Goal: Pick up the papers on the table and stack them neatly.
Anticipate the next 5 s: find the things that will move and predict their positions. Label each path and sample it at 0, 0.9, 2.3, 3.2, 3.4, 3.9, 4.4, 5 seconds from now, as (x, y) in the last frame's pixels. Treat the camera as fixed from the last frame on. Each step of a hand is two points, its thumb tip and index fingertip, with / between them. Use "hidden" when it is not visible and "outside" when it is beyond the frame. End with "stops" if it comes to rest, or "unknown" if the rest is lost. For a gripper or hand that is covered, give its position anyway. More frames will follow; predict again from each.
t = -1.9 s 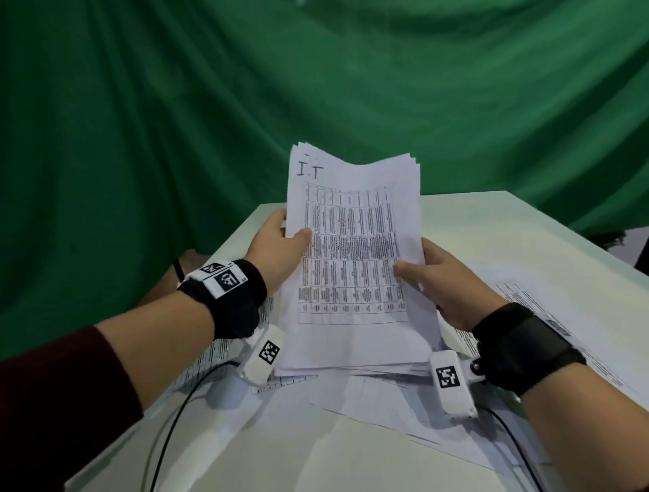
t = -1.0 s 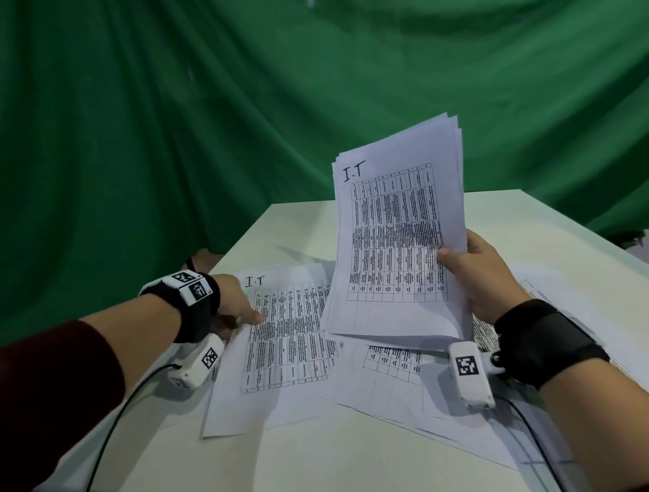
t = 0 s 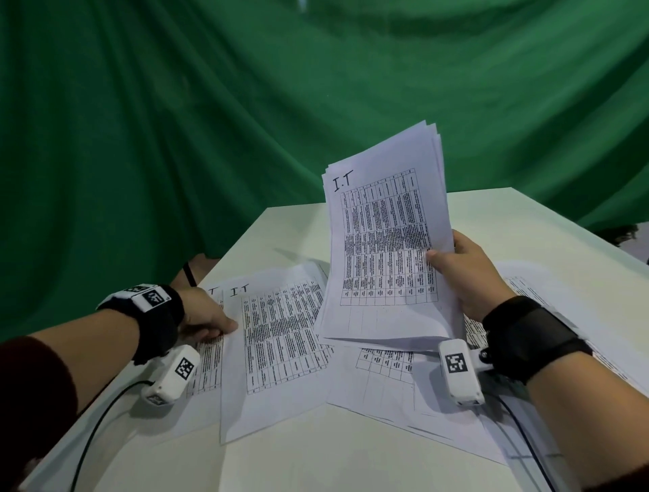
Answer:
stack of printed papers: (387, 238) (386, 241) (395, 243) (357, 258) (357, 253) (374, 241) stops
printed sheet marked I.T: (281, 340) (281, 340) (320, 230) (354, 253) (356, 251) (373, 240) stops
printed sheet marked I.T: (206, 363) (206, 363) (206, 363) (206, 363) (206, 363) (230, 342) (209, 328) (235, 235)
left hand: (232, 336)/(219, 334) (238, 317)/(231, 319) (290, 195)/(288, 211) (306, 211)/(295, 206) (300, 214)/(299, 218) (209, 329)/(193, 311) (187, 323)/(167, 327) (183, 198)/(189, 202)
right hand: (428, 256)/(420, 243) (427, 257)/(417, 242) (411, 258)/(404, 242) (396, 245)/(394, 237) (400, 263)/(394, 246) (412, 259)/(406, 246) stops

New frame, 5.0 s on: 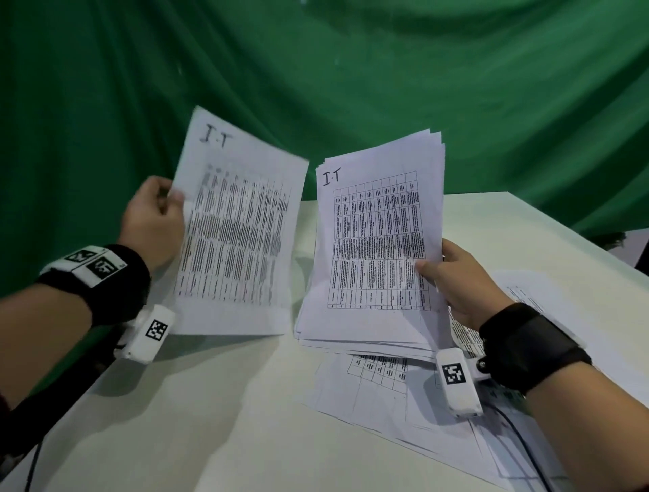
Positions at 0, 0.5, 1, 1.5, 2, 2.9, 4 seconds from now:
stack of printed papers: (377, 246) (370, 243) (373, 257) (357, 245) (336, 235) (339, 241) (367, 257)
printed sheet marked I.T: (233, 231) (353, 254) (374, 256) (357, 244) (334, 235) (337, 241) hidden
printed sheet marked I.T: (532, 302) (532, 302) (532, 302) (532, 302) (532, 302) (533, 256) (374, 251)
left hand: (178, 190)/(184, 195) (284, 218)/(289, 223) (323, 215)/(324, 220) (312, 249)/(322, 241) (299, 240)/(309, 229) (299, 243)/(307, 234) (324, 255)/(327, 234)
right hand: (415, 263)/(409, 246) (416, 266)/(401, 242) (414, 256)/(406, 243) (414, 251)/(406, 251) (474, 269)/(499, 274) (573, 268)/(581, 255) (447, 237)/(458, 253)

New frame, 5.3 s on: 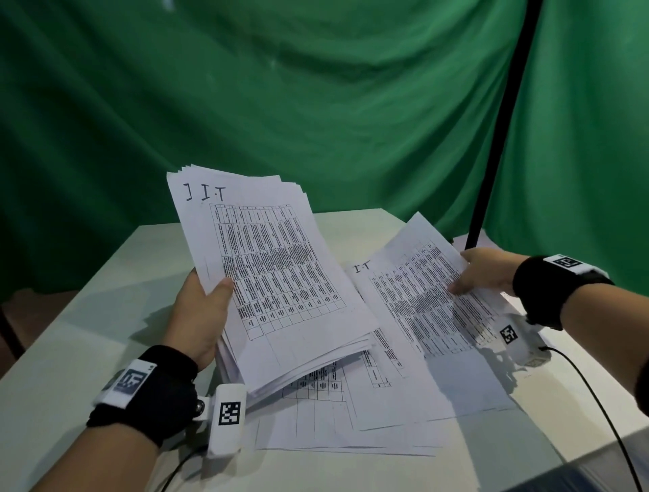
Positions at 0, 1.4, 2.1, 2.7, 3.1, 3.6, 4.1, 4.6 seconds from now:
stack of printed papers: (269, 279) (282, 271) (277, 277) (276, 276) (285, 272) (287, 268) (276, 266) (272, 266)
printed sheet marked I.T: (426, 309) (278, 270) (283, 266) (278, 270) hidden hidden hidden hidden
printed sheet marked I.T: hidden (417, 330) (420, 323) (388, 239) (310, 252) (294, 255) (283, 254) (279, 256)
left hand: (228, 278)/(231, 262) (232, 280)/(231, 256) (228, 283)/(230, 263) (232, 283)/(233, 261) (244, 274)/(243, 249) (235, 275)/(231, 252) (228, 275)/(224, 256) (226, 276)/(223, 256)
right hand: (446, 296)/(450, 280) (381, 271)/(396, 266) (449, 318)/(454, 294) (429, 226)/(416, 217) (353, 264)/(351, 265) (348, 259)/(352, 271) (399, 326)/(411, 300) (414, 323)/(436, 304)

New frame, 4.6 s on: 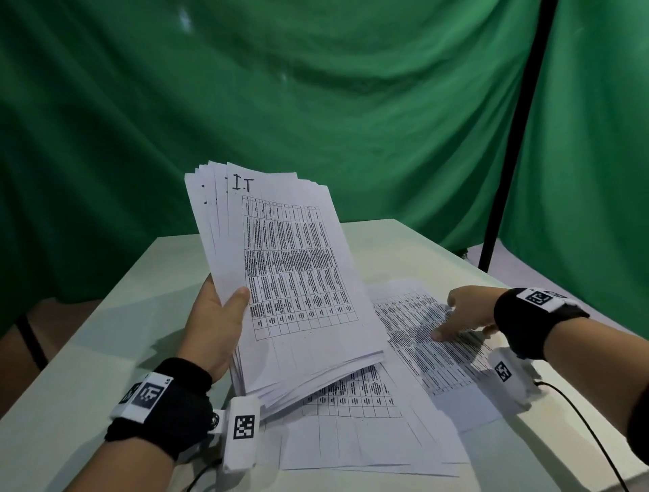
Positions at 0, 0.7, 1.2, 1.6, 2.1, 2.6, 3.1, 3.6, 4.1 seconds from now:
stack of printed papers: (288, 279) (270, 276) (273, 281) (308, 290) (294, 280) (294, 283) (294, 281) (290, 281) (287, 279)
printed sheet marked I.T: (295, 269) (276, 264) hidden hidden hidden hidden hidden hidden hidden
printed sheet marked I.T: (434, 345) (417, 234) (343, 274) (317, 285) (297, 277) (300, 278) (295, 277) (291, 277) (283, 276)
printed sheet marked I.T: hidden (437, 359) (437, 359) (437, 359) (436, 346) (435, 335) (439, 333) (415, 376) (416, 341)
left hand: (243, 289)/(240, 269) (228, 287)/(226, 269) (252, 289)/(253, 267) (263, 287)/(261, 264) (245, 288)/(248, 268) (245, 289)/(246, 270) (242, 289)/(244, 272) (240, 289)/(242, 272) (238, 286)/(240, 269)
right hand: (431, 337)/(454, 318) (434, 243)/(435, 225) (375, 268)/(385, 251) (341, 288)/(356, 268) (441, 343)/(453, 314) (454, 338)/(467, 326) (463, 321)/(456, 306) (423, 345)/(432, 326) (432, 335)/(438, 314)

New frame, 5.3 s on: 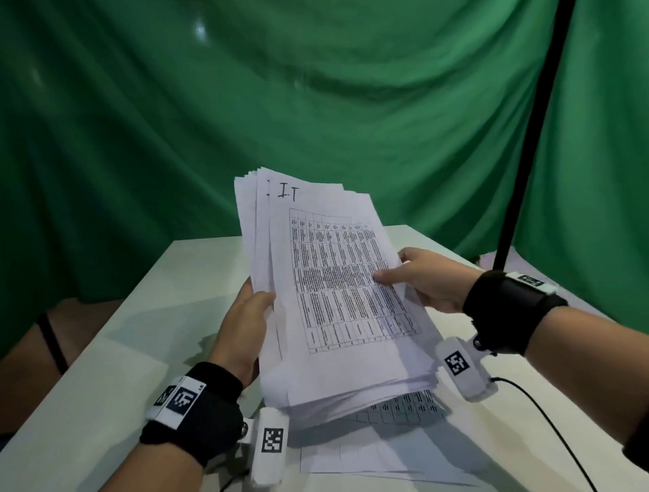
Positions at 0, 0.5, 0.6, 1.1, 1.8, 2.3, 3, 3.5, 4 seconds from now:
stack of printed papers: (327, 292) (267, 271) (252, 269) (257, 271) (272, 278) (302, 291) (288, 274) (288, 278) (288, 282)
printed sheet marked I.T: (343, 284) (272, 270) (259, 266) (264, 268) (278, 275) hidden hidden hidden hidden
printed sheet marked I.T: (385, 418) (385, 418) (375, 379) (431, 349) (436, 284) (362, 266) (288, 270) stops
printed sheet marked I.T: hidden hidden (427, 368) (427, 368) (427, 368) (427, 368) (427, 368) (436, 349) (421, 284)
left hand: (270, 294)/(281, 270) (228, 282)/(223, 264) (216, 283)/(208, 266) (219, 284)/(215, 269) (231, 286)/(229, 270) (271, 291)/(269, 269) (248, 285)/(245, 268) stops
right hand: (368, 278)/(385, 275) (379, 307)/(409, 322) (393, 364)/(410, 330) (455, 343)/(471, 327) (463, 274)/(464, 271) (400, 263)/(398, 260) (397, 312)/(417, 305) (456, 361)/(454, 303) (447, 290)/(446, 281)

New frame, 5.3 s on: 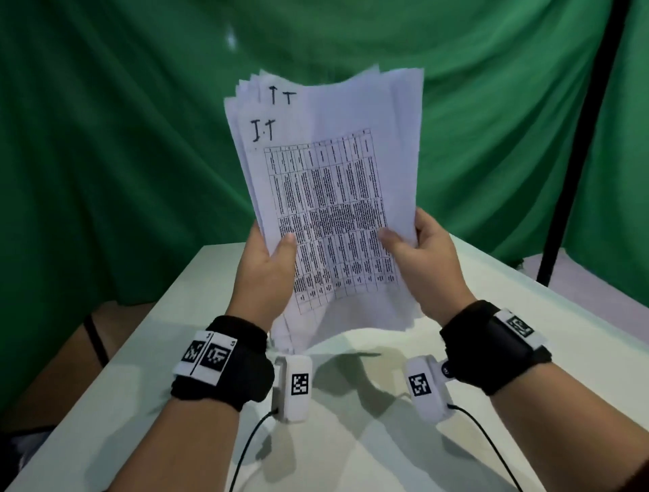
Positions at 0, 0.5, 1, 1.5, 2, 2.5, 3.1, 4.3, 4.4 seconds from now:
stack of printed papers: (331, 208) (334, 228) (335, 239) (334, 235) (344, 238) (336, 238) (333, 238) (334, 244) (336, 244)
printed sheet marked I.T: (331, 218) (338, 243) (344, 250) (348, 245) (362, 243) (351, 243) (346, 240) (348, 245) (349, 244)
left hand: (289, 231)/(283, 209) (292, 241)/(288, 221) (288, 245)/(284, 236) (296, 258)/(283, 249) (303, 260)/(277, 227) (290, 260)/(283, 242) (292, 269)/(287, 264) (291, 246)/(290, 247) (292, 247)/(287, 244)
right hand: (382, 232)/(382, 213) (382, 255)/(379, 234) (385, 253)/(377, 235) (382, 260)/(380, 246) (393, 256)/(400, 221) (390, 258)/(388, 233) (382, 272)/(372, 254) (388, 265)/(377, 251) (389, 265)/(378, 252)

